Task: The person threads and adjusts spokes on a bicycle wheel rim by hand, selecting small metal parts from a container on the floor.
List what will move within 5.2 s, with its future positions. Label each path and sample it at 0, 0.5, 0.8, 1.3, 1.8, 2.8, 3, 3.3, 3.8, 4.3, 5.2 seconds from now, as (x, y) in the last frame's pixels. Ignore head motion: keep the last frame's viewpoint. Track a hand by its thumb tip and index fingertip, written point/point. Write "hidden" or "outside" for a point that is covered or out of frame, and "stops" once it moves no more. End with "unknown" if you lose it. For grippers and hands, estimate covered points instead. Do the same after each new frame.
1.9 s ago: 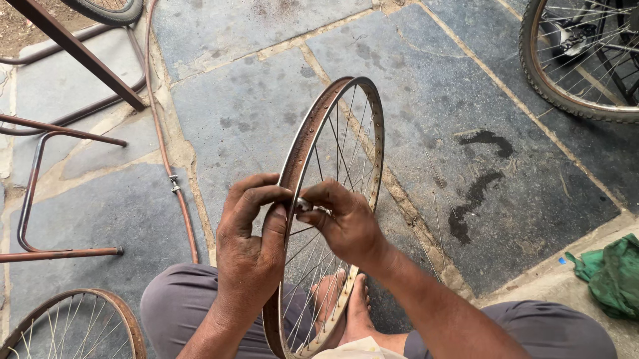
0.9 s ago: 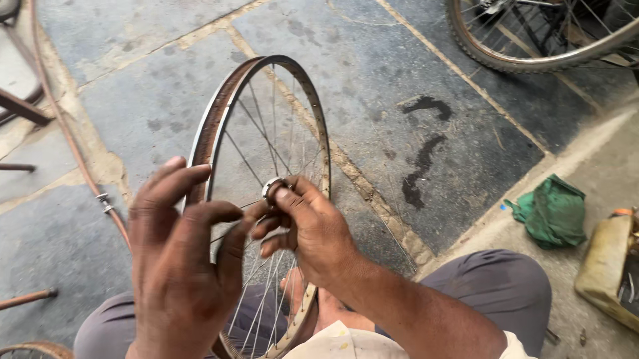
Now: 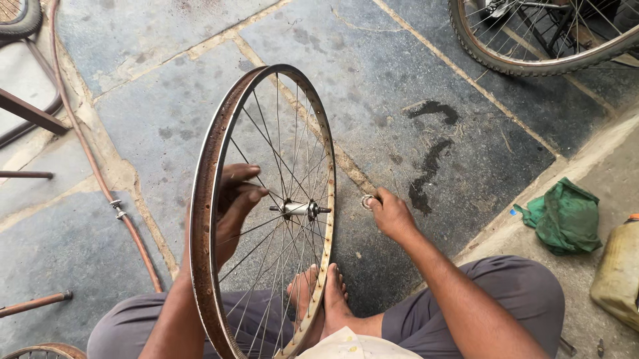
rusty spoked bicycle wheel: (266, 211) (262, 213) (277, 211) (269, 213) (268, 213) (277, 215) (282, 210) (289, 218) (294, 219) (293, 218) (272, 219)
round metal spoke wrench: (368, 201) (304, 202) (316, 194) (361, 192) hidden hidden hidden hidden hidden hidden (303, 188)
thin metal spoke: (268, 192) (275, 190) (289, 195) (305, 201) (325, 187) (409, 234) stops
left hand: (254, 193)/(247, 171) (274, 170)/(274, 174) (229, 173)/(245, 175) (261, 205)/(271, 208) (276, 204)/(282, 199) (278, 270)/(275, 241) (279, 253)/(275, 220) (276, 202)/(278, 173) (283, 172)/(293, 175) (278, 167)/(289, 164) (225, 146)/(246, 156)
right hand: (370, 199)/(374, 199) (306, 197)/(301, 188) (317, 192)/(313, 187) (359, 189)/(352, 182) (356, 179)/(356, 179) (285, 300)/(282, 263) (275, 287)/(277, 247) (288, 229)/(294, 197) (299, 207)/(302, 202) (323, 202)/(328, 199) (301, 206)/(305, 190)

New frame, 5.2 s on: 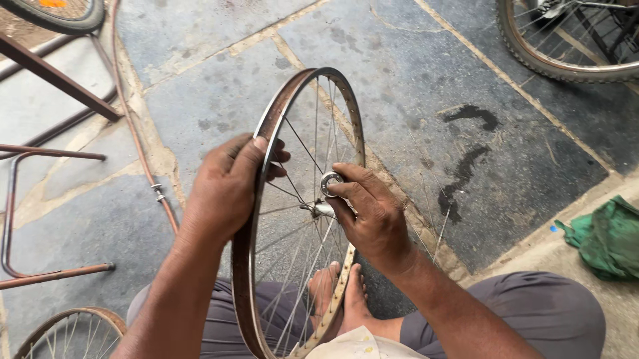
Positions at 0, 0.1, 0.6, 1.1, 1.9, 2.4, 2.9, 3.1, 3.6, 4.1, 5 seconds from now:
round metal spoke wrench: (332, 184) (327, 185) (302, 187) (282, 183) (283, 186) (275, 181) (281, 173) (282, 172) hidden hidden (295, 174)
left hand: (261, 139)/(279, 150) (261, 155)/(281, 162) (266, 178)/(270, 165) (259, 174)/(264, 158) (261, 176)/(262, 178) (255, 173)/(251, 165) (259, 171)/(254, 140) (260, 172)/(257, 142) (263, 175)/(262, 152) (271, 178)/(267, 165) (270, 176)/(264, 153)
right hand: (329, 202)/(334, 187) (322, 204)/(327, 188) (294, 206)/(303, 188) (271, 190)/(282, 177) (284, 159)/(266, 170) (276, 185)/(277, 176) (260, 172)/(270, 161) (257, 170)/(260, 159) (275, 184)/(279, 164) (296, 155)/(279, 174) (282, 181)/(295, 164)

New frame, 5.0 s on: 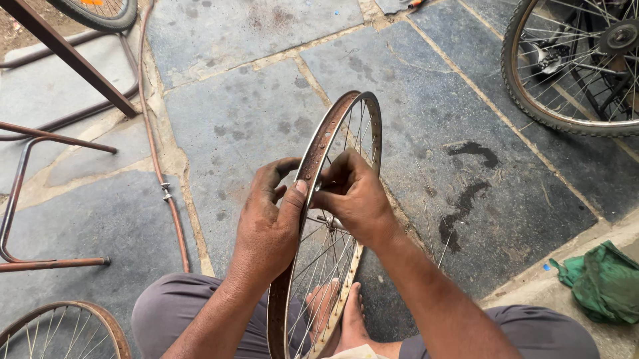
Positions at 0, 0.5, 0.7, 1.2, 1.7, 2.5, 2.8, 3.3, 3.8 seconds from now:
rusty spoked bicycle wheel: (326, 225) (323, 225) (324, 227) (329, 228) (333, 225) (334, 224) (334, 223) (333, 223) (335, 209)
round metal spoke wrench: (318, 185) (316, 184) (328, 185) hidden hidden hidden hidden hidden (309, 202)
left hand: (299, 185)/(293, 163) (295, 182)/(292, 159) (300, 183)/(295, 157) (313, 191)/(306, 188) (320, 193)/(312, 171) (321, 200)/(311, 178) (323, 196)/(312, 167) (320, 199)/(310, 178) (294, 198)/(285, 176)
right hand: (305, 191)/(318, 177) (291, 183)/(291, 168) (304, 189)/(323, 170) (338, 183)/(322, 176) (342, 175)/(321, 181) (345, 196)/(333, 184) (341, 201)/(328, 188) (342, 209)/(334, 193) (312, 207)/(310, 189)

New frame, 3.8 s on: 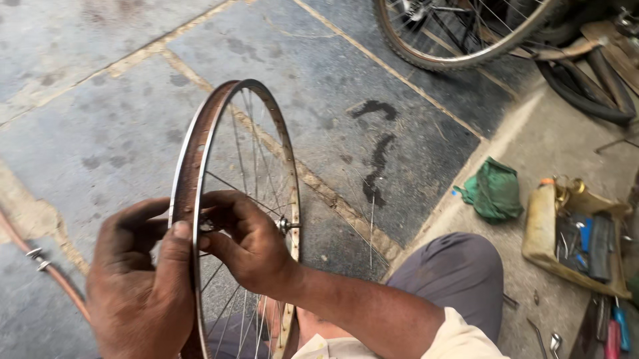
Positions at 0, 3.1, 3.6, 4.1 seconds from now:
rusty spoked bicycle wheel: (240, 221) hidden hidden (237, 207)
round metal spoke wrench: (207, 223) hidden hidden (173, 215)

